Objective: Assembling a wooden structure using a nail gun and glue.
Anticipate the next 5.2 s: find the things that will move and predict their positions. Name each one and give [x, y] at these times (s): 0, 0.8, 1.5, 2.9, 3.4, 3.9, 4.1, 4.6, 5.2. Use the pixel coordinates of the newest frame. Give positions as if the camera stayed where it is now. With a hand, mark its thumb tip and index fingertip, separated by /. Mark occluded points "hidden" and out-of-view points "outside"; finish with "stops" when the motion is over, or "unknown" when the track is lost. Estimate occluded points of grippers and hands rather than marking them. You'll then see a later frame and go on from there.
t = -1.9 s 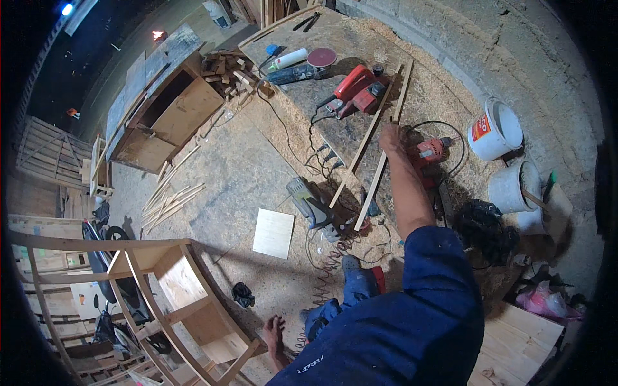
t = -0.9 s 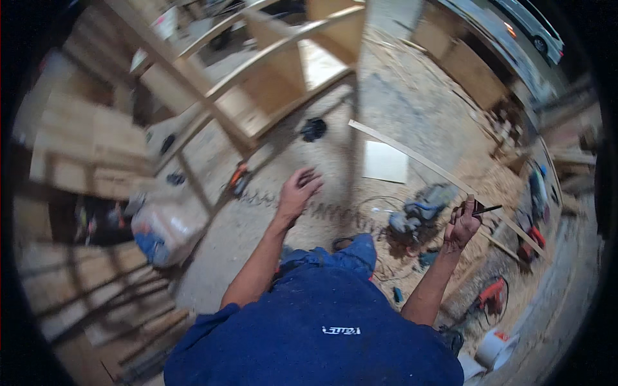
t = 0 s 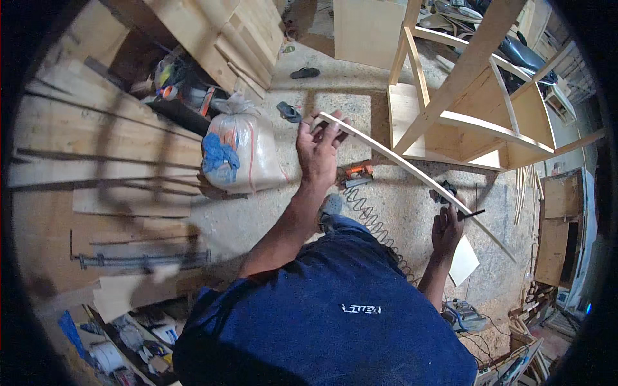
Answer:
long thin wooden strip: [423, 177] [377, 88] [376, 61] [422, 81] [425, 87] [421, 92] [423, 96] stops
black pencil: [471, 214] [404, 96] [416, 118] [425, 147] [426, 162] [420, 140] [419, 139] [410, 138] [428, 135]
left hand: [335, 125]/[322, 112] [297, 46]/[297, 45] [332, 19]/[334, 20] [409, 44]/[412, 44] [408, 45]/[411, 45] [410, 78]/[417, 77] [418, 82]/[423, 82] stops
right hand: [452, 204]/[455, 194] [396, 85]/[394, 89] [404, 106]/[411, 112] [429, 138]/[432, 142] [433, 152]/[437, 157] [427, 129]/[427, 137] [426, 127]/[426, 134] [412, 142]/[423, 137] [428, 123]/[429, 127]

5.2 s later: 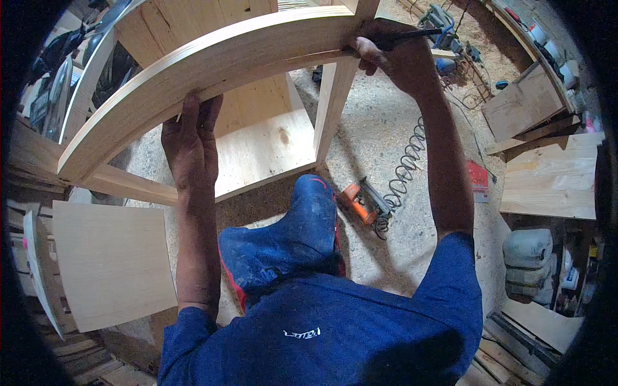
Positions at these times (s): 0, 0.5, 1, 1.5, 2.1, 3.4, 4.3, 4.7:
long thin wooden strip: [256, 73] [261, 71] [262, 75] [261, 74] [261, 72] [514, 175] outside outside
black pencil: [406, 35] [409, 35] [400, 35] [401, 36] [395, 36] [551, 203] outside outside
left hand: [191, 97]/[187, 84] [188, 98]/[187, 85] [184, 100]/[182, 86] [183, 100]/[182, 86] [182, 100]/[180, 87] [361, 276]/[346, 279] outside outside
right hand: [354, 39]/[356, 43] [357, 49]/[359, 50] [355, 46]/[357, 50] [351, 43]/[353, 44] [357, 45]/[360, 51] [549, 202]/[546, 194] outside outside

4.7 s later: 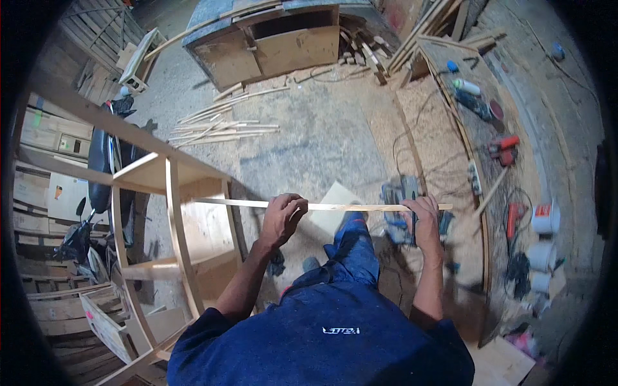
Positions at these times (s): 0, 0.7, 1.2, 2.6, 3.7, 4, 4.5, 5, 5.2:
long thin wooden strip: [323, 207] [323, 4] outside [308, 2] outside stops
black pencil: [414, 218] [399, 13] [402, 11] hidden outside stops
left hand: [305, 211]/[305, 205] [308, 14]/[308, 10] outside outside/[296, 1] outside stops
right hand: [406, 214]/[406, 203] [393, 5]/[392, 4] [397, 7]/[399, 9] outside outside outside stops

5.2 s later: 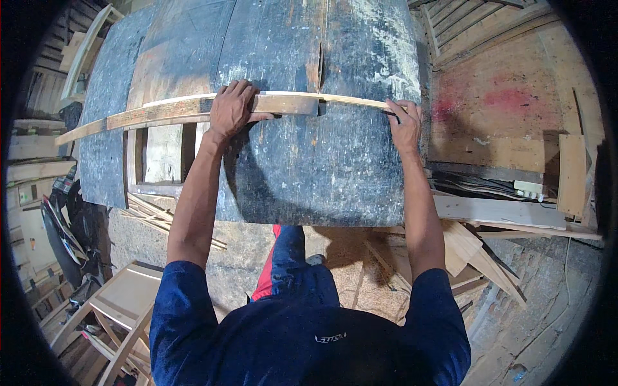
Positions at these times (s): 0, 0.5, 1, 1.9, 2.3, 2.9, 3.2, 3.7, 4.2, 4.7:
long thin wooden strip: [272, 93] [274, 87] [239, 82] [215, 157] [248, 297] [248, 313] [248, 291] [277, 294] [284, 281] [323, 258]
black pencil: [390, 114] [389, 110] [390, 109] hidden hidden hidden hidden hidden hidden [436, 311]
short wooden offcut: hidden hidden [358, 93] [369, 250] [302, 262] hidden hidden hidden hidden hidden
left hand: [271, 117]/[255, 91] [272, 111]/[255, 85] [273, 107]/[256, 80] [263, 162]/[257, 149] [267, 291]/[258, 290] [255, 313]/[259, 321] [259, 287]/[259, 294] [295, 283]/[288, 290] [294, 290]/[286, 297] [325, 261]/[312, 264]
right hand: [390, 117]/[388, 100] [390, 112]/[389, 97] [392, 112]/[391, 94] [380, 277]/[380, 270] [318, 272]/[323, 264] [336, 258]/[334, 253] [438, 220]/[441, 215] [504, 186]/[503, 187] [506, 188]/[504, 188] [425, 303]/[421, 306]

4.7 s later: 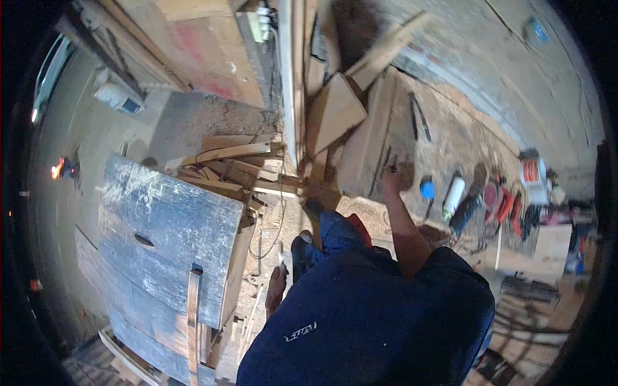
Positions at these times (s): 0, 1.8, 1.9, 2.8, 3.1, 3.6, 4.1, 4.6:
long thin wooden strip: [281, 265] [496, 178] [496, 175] [502, 177] [505, 181] [507, 180] [504, 230] [504, 231]
black pencil: [387, 158] hidden hidden hidden [424, 185] stops
white glue bottle with green nozzle: [454, 196] [448, 192] [447, 191] [504, 240] [513, 256] [536, 277] [557, 247] [556, 235]
left hand: [282, 267]/[286, 274] [501, 175]/[502, 171] [502, 172]/[502, 167] [514, 157]/[512, 158] [513, 162]/[512, 163] [509, 167]/[506, 161] [501, 243]/[508, 232] [508, 253]/[514, 241]
right hand: [384, 163]/[389, 166] [446, 189]/[457, 185] [444, 187]/[457, 183] [516, 246]/[511, 234] [525, 269]/[524, 251] [540, 290]/[545, 276] [563, 263]/[569, 242] [564, 253]/[568, 227]

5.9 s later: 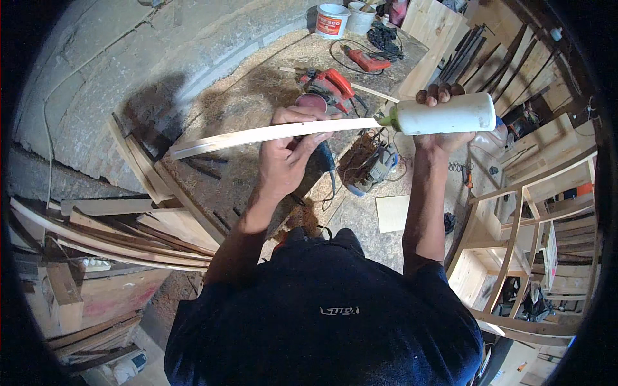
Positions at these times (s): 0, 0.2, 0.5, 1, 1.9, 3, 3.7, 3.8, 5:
long thin wooden strip: [280, 131] [279, 132] [282, 130] [255, 128] [235, 136] [186, 137] [448, 98] [463, 102] [529, 122]
white glue bottle with green nozzle: [442, 115] [451, 117] [461, 117] [453, 109] [410, 76] [312, 143] [369, 138] [369, 138] hidden
left hand: [324, 132]/[318, 122] [311, 134]/[303, 121] [298, 132]/[288, 120] [234, 144]/[225, 134] [214, 152]/[200, 144] [174, 159]/[165, 160] [441, 90]/[437, 86] [458, 94]/[454, 88] [527, 114]/[527, 112]
right hand: [475, 108]/[457, 94] [483, 111]/[467, 99] [489, 112]/[475, 100] [474, 109]/[462, 96] [434, 67]/[417, 60] [302, 170]/[299, 155] [472, 222]/[472, 220] [483, 229]/[480, 229] [529, 154]/[526, 154]

